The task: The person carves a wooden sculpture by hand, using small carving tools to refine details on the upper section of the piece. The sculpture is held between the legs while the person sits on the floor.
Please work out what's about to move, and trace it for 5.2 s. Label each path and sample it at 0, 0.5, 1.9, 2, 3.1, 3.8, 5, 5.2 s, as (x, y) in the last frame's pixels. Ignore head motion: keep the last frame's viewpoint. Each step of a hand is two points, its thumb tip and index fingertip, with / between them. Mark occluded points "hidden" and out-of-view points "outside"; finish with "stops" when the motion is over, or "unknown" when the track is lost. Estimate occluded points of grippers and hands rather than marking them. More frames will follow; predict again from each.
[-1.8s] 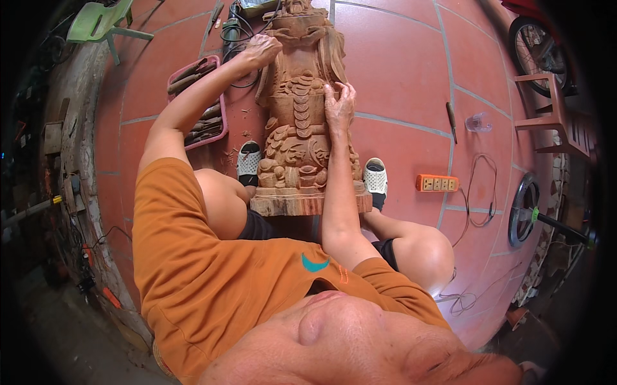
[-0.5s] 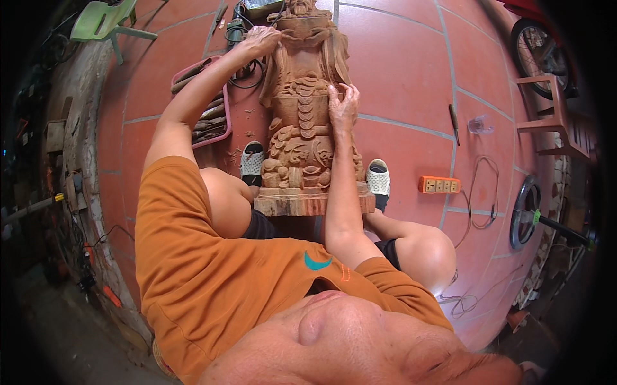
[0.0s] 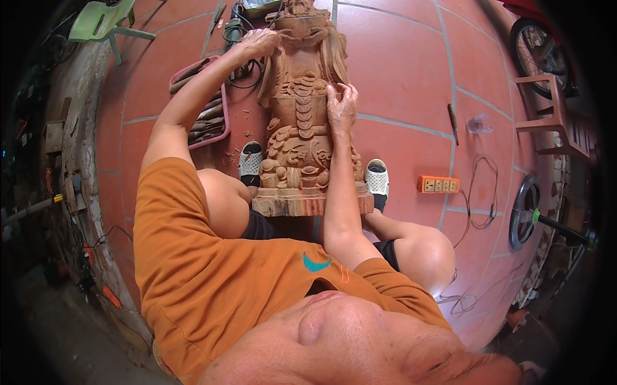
small thin carving tool: (286, 38) (285, 54) (279, 43) (279, 45) (277, 65) (279, 61) (279, 58) (278, 46)
left hand: (272, 44)/(274, 44) (273, 52)/(276, 51) (270, 51)/(275, 48) (270, 47)/(274, 44) (270, 65)/(274, 61) (272, 62)/(274, 57) (270, 59)/(274, 55) (268, 48)/(269, 43)

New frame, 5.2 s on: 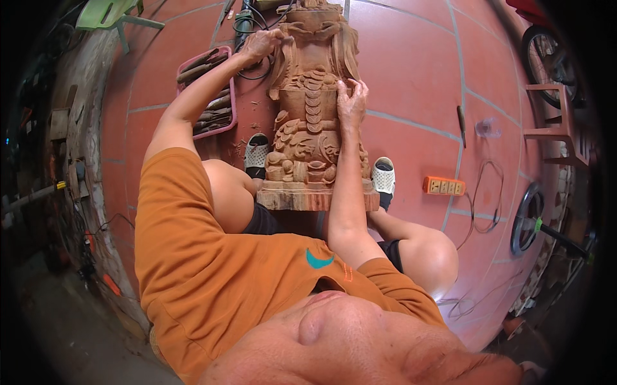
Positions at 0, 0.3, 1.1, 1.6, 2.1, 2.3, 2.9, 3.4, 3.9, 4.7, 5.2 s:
small thin carving tool: (289, 39) (291, 43) (288, 23) (285, 18) (291, 26) (290, 25) (289, 38) (293, 46) (284, 59) (281, 54) (282, 54)
left hand: (280, 41)/(280, 36) (284, 44)/(282, 41) (276, 30)/(275, 29) (277, 24)/(277, 22) (277, 36)/(284, 33) (276, 29)/(279, 26) (278, 38)/(286, 35) (279, 48)/(287, 43) (270, 58)/(280, 53) (275, 57)/(279, 50) (278, 58)/(283, 49)

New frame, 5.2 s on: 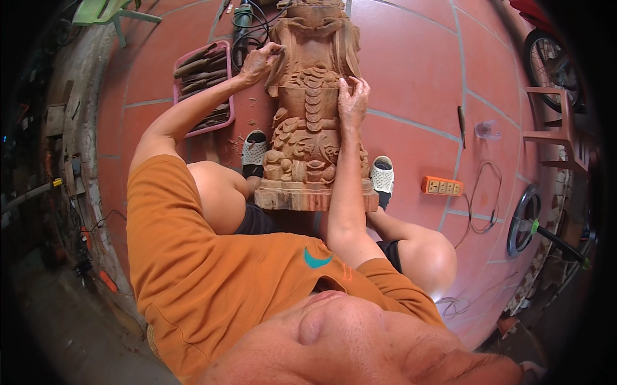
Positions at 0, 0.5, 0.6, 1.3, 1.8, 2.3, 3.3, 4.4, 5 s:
small thin carving tool: (281, 49) (279, 42) (282, 37) (277, 31) (278, 25) (273, 24) (280, 38) (287, 45) (288, 45)
left hand: (278, 53)/(282, 45) (277, 48)/(278, 39) (277, 43)/(279, 35) (275, 36)/(274, 29) (276, 30)/(276, 22) (265, 30)/(270, 23) (274, 37)/(277, 39) (283, 44)/(279, 43) (283, 45)/(281, 42)

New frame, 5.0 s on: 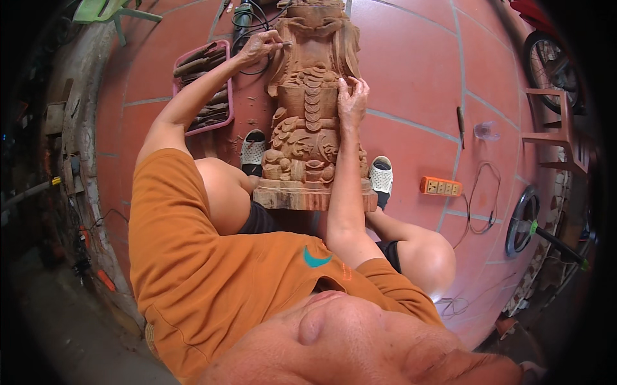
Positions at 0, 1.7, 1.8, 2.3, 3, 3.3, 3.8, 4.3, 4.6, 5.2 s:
small thin carving tool: (287, 44) (288, 43) (288, 42) (284, 34) (287, 44) (287, 47) (286, 48) (290, 44) (281, 27) (281, 26)
left hand: (282, 44)/(280, 42) (285, 43)/(280, 41) (285, 46)/(281, 43) (282, 36)/(277, 34) (285, 46)/(280, 44) (284, 49)/(278, 45) (284, 49)/(282, 49) (286, 44)/(284, 44) (282, 29)/(278, 29) (280, 27)/(278, 27)
right hand: (340, 80)/(350, 78) (341, 82)/(351, 81) (341, 82)/(352, 81) (341, 79)/(351, 78) (328, 78)/(343, 71) (328, 80)/(338, 73) (331, 76)/(335, 71) (333, 77)/(335, 73) (331, 75)/(332, 71) (322, 70)/(326, 67)

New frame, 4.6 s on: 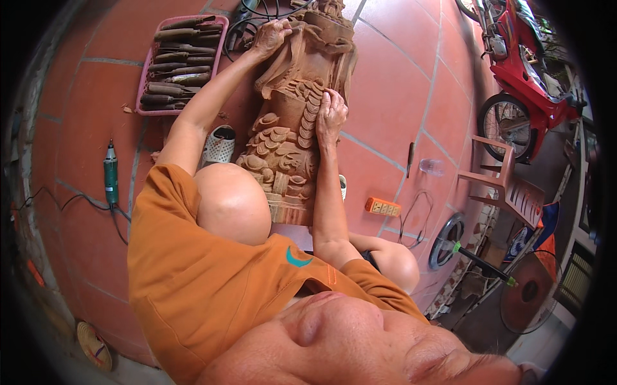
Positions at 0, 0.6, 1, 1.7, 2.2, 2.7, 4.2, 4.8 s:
left hand: (292, 30)/(288, 28) (291, 27)/(288, 26) (290, 39)/(287, 37) (289, 25)/(285, 25) (289, 30)/(286, 29) (286, 39)/(283, 39) (286, 40)/(282, 39) (291, 28)/(288, 26)

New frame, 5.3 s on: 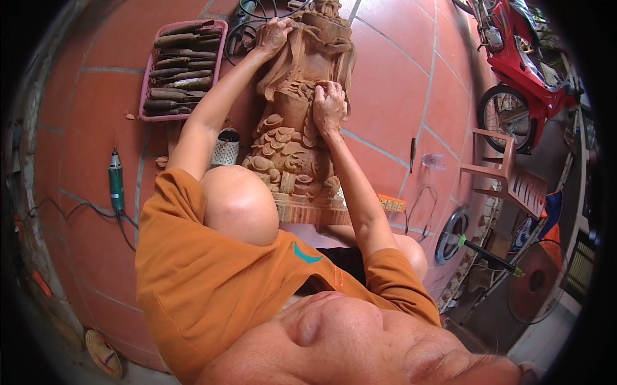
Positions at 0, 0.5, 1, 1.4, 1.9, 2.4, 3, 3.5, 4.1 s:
small thin carving tool: (293, 26) (295, 25) (290, 44) (295, 60) (287, 59) (274, 74) (281, 72) (277, 73) (288, 50)
left hand: (291, 28)/(288, 26) (293, 27)/(290, 24) (288, 45)/(285, 43) (290, 60)/(290, 56) (284, 61)/(280, 57) (270, 77)/(267, 74) (278, 72)/(275, 69) (273, 73)/(272, 70) (286, 49)/(284, 46)

